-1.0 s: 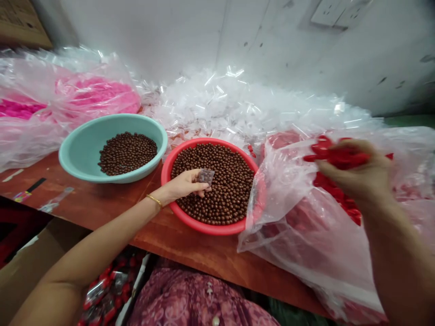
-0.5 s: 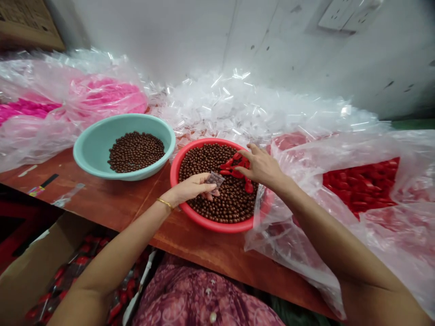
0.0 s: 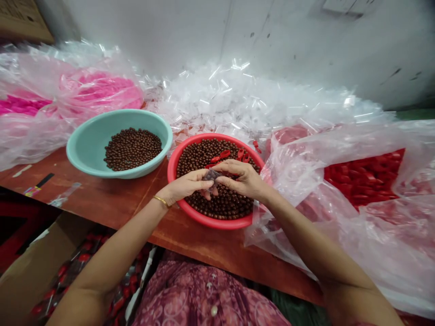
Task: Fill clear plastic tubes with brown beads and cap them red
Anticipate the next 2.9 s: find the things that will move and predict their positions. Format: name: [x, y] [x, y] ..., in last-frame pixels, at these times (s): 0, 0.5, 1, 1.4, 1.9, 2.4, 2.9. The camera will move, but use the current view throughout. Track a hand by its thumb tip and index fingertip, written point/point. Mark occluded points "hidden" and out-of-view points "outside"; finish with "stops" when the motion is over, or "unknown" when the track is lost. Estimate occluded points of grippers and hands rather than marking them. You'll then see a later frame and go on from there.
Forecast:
clear plastic tube: [211, 175] [212, 174] [204, 162] [205, 163] [211, 174] [210, 180] [213, 185]
red cap: hidden hidden [223, 155] [217, 154] [216, 166] [215, 171] [219, 181]
left hand: [218, 185]/[217, 185] [216, 178]/[213, 179] [211, 169]/[209, 162] [211, 170]/[209, 165] [216, 181]/[213, 182] [215, 189]/[212, 184] [216, 192]/[210, 192]
right hand: [217, 179]/[212, 174] [220, 189]/[219, 181] [229, 156]/[224, 150] [228, 157]/[224, 155] [218, 165]/[209, 163] [216, 176]/[207, 169] [233, 145]/[214, 156]

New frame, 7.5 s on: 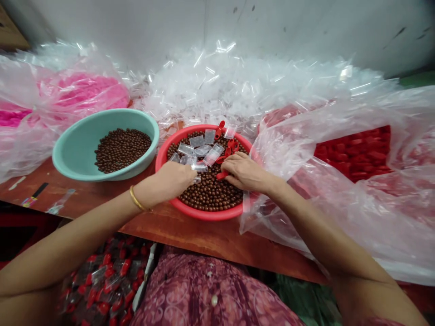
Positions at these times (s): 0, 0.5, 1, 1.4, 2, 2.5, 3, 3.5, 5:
clear plastic tube: [196, 178] [204, 174] [212, 170] [211, 175] [206, 179] [207, 176] [206, 180] [208, 183] hidden
red cap: [222, 175] [235, 155] [233, 155] [227, 164] [221, 175] [211, 168] [213, 173] [212, 175] hidden
left hand: [192, 177]/[189, 179] [213, 183]/[216, 185] [220, 179]/[219, 170] [218, 185]/[218, 177] [215, 187]/[214, 183] [213, 184]/[213, 181] [215, 187]/[212, 184] [217, 190]/[214, 185] [114, 209]/[119, 207]
right hand: [225, 176]/[223, 175] [240, 154]/[229, 155] [236, 158]/[228, 154] [220, 171]/[218, 161] [213, 182]/[217, 178] [217, 165]/[208, 164] [217, 176]/[207, 167] [216, 181]/[206, 171] [234, 154]/[230, 152]

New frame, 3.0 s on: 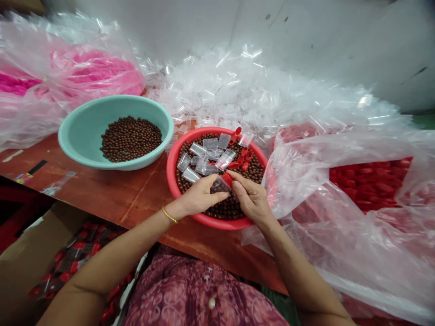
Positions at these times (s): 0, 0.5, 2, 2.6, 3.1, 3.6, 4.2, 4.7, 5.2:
clear plastic tube: hidden hidden hidden [202, 164] [207, 187] [231, 177] [223, 180] [217, 178] [213, 172]
red cap: hidden hidden hidden [260, 164] [259, 161] [260, 163] [246, 168] [242, 165] [237, 161]
left hand: [228, 194]/[225, 190] [230, 198]/[226, 192] [119, 202]/[123, 200] [205, 171]/[190, 167] [204, 185]/[199, 187] [228, 182]/[231, 181] [229, 187]/[225, 179] [227, 188]/[224, 179] [225, 183]/[222, 176]
right hand: [232, 184]/[222, 172] [231, 189]/[222, 176] [247, 162]/[242, 159] [255, 161]/[253, 164] [252, 161]/[251, 165] [255, 163]/[252, 164] [252, 174]/[244, 168] [229, 175]/[221, 172] [237, 166]/[229, 166]

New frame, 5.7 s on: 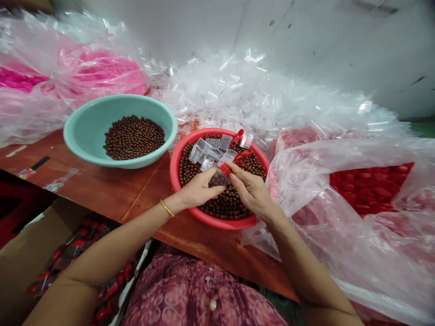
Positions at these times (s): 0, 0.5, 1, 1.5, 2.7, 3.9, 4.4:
clear plastic tube: [219, 179] [219, 181] [218, 181] [217, 185] [219, 180] [223, 187] [223, 185]
red cap: [226, 169] [228, 171] [225, 172] [221, 178] [226, 172] [228, 181] [231, 182]
left hand: [226, 188]/[225, 182] [226, 190]/[222, 184] [222, 189]/[221, 184] [221, 193]/[218, 189] [220, 188]/[217, 185] [222, 193]/[219, 188] [223, 193]/[221, 191]
right hand: [231, 178]/[221, 163] [233, 177]/[224, 164] [228, 180]/[221, 165] [225, 185]/[216, 173] [230, 180]/[223, 166] [232, 190]/[225, 173] [243, 169]/[226, 169]

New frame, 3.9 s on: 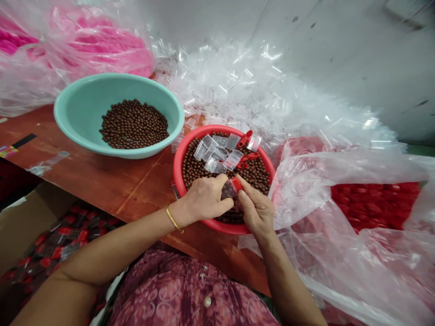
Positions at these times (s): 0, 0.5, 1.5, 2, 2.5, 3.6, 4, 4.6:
clear plastic tube: hidden hidden hidden [222, 169] [216, 183] [234, 181] [231, 179] [228, 181]
red cap: hidden hidden hidden [246, 163] [250, 161] [262, 163] [257, 182] [253, 172]
right hand: [239, 194]/[234, 175] [255, 173]/[235, 171] [241, 166]/[238, 162] [251, 172]/[245, 168] [254, 171]/[248, 169] [264, 171]/[262, 170] [260, 179]/[251, 181] [255, 171]/[249, 171]

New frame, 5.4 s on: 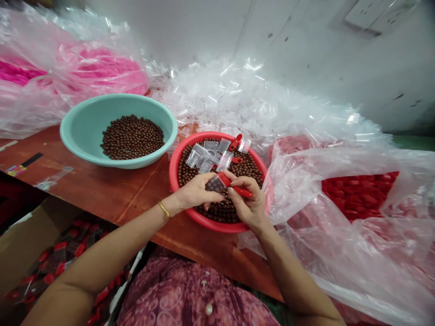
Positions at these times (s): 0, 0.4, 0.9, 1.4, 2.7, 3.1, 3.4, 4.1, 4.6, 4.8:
clear plastic tube: [215, 185] [219, 192] [217, 201] hidden hidden hidden hidden hidden hidden hidden
red cap: [225, 179] [229, 190] [226, 201] hidden hidden hidden hidden hidden hidden hidden
clear plastic tube: hidden hidden hidden hidden [227, 185] [230, 177] [223, 177] [218, 176] stops
red cap: hidden hidden hidden hidden [246, 160] [248, 160] [247, 161] [244, 165] [240, 167] [239, 165]
left hand: [226, 199]/[223, 188] [219, 201]/[217, 197] [218, 205]/[217, 200] unknown
right hand: [228, 191]/[229, 186] [247, 172]/[232, 168] [232, 164]/[205, 158] [235, 161]/[235, 161] [251, 166]/[243, 165] [252, 166]/[245, 165] [250, 166]/[243, 165] [234, 171]/[229, 169] [230, 174]/[225, 169] [233, 168]/[230, 171]

